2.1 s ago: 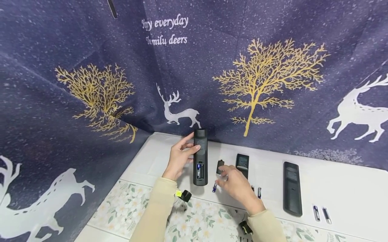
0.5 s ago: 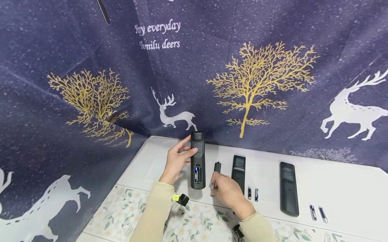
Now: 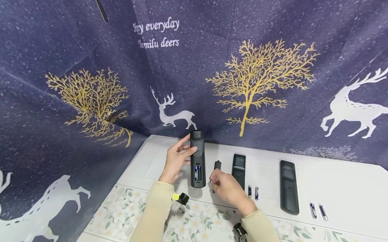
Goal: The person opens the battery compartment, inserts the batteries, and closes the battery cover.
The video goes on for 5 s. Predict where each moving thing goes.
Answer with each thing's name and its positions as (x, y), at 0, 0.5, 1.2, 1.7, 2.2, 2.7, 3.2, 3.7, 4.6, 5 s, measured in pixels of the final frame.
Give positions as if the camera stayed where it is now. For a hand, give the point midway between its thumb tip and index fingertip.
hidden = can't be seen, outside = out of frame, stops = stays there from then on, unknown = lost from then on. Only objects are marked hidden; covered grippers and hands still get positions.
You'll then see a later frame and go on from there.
blue and silver battery: (212, 186) (214, 174) (212, 169) (208, 168) (205, 170) (204, 172) (203, 174) (203, 175) (202, 172) (201, 171)
right hand: (211, 185) (213, 172) (210, 168) (207, 168) (205, 170) (204, 173) (201, 178) (200, 179) (203, 167) (203, 166)

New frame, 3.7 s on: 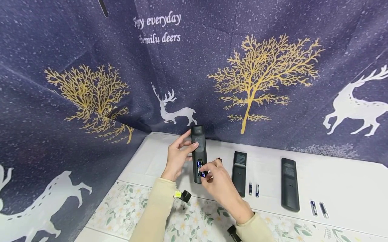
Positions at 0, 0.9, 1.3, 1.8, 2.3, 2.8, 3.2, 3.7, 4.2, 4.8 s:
right hand: (201, 177) (204, 165) (204, 163) (206, 162) (206, 163) (205, 163) (206, 161) (210, 156) (215, 156) (216, 162)

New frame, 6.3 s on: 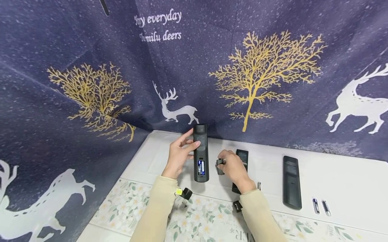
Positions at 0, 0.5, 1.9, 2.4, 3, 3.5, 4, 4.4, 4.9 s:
black battery cover: (220, 167) (221, 166) (208, 163) (203, 167) stops
right hand: (218, 163) (218, 161) (207, 159) (200, 164) (201, 162) (202, 159) (205, 151) stops

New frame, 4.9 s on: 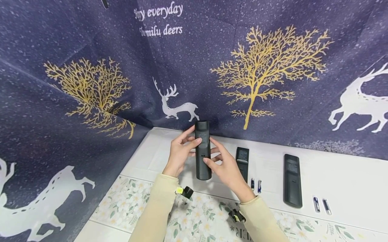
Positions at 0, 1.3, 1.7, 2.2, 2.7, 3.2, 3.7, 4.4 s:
black remote with rounded ends: (203, 151) (205, 157) (205, 161) (205, 166) (205, 168) stops
black battery cover: (204, 165) (205, 171) (205, 174) (204, 178) stops
left hand: (196, 132) (199, 140) (199, 146) (198, 151) (199, 154) stops
right hand: (206, 149) (207, 155) (207, 159) (205, 164) (205, 166) (205, 167) stops

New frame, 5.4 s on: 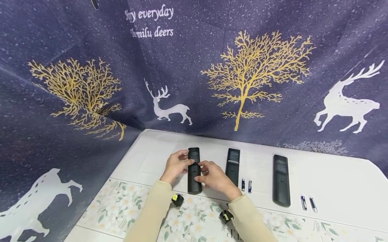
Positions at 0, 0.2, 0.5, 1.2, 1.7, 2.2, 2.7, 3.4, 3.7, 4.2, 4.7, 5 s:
left hand: (190, 156) (189, 155) (190, 151) (206, 150) (217, 151) (226, 154) (228, 155) (229, 156) (229, 157) (229, 157) (228, 152) (227, 152)
right hand: (196, 172) (195, 172) (198, 170) (213, 164) (234, 159) (241, 159) (241, 158) (239, 161) (239, 162) (236, 164) (233, 159) (233, 159)

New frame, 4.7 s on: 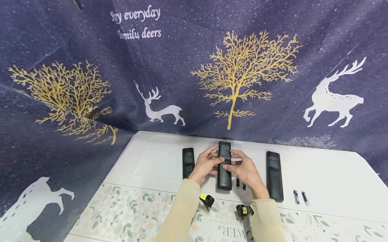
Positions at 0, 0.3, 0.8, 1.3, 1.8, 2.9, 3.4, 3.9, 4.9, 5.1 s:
left hand: (221, 151) (221, 151) (218, 146) stops
right hand: (227, 157) (227, 158) (223, 161) (221, 167) (223, 171) (223, 172) (223, 172) (223, 172) (222, 170) (222, 169)

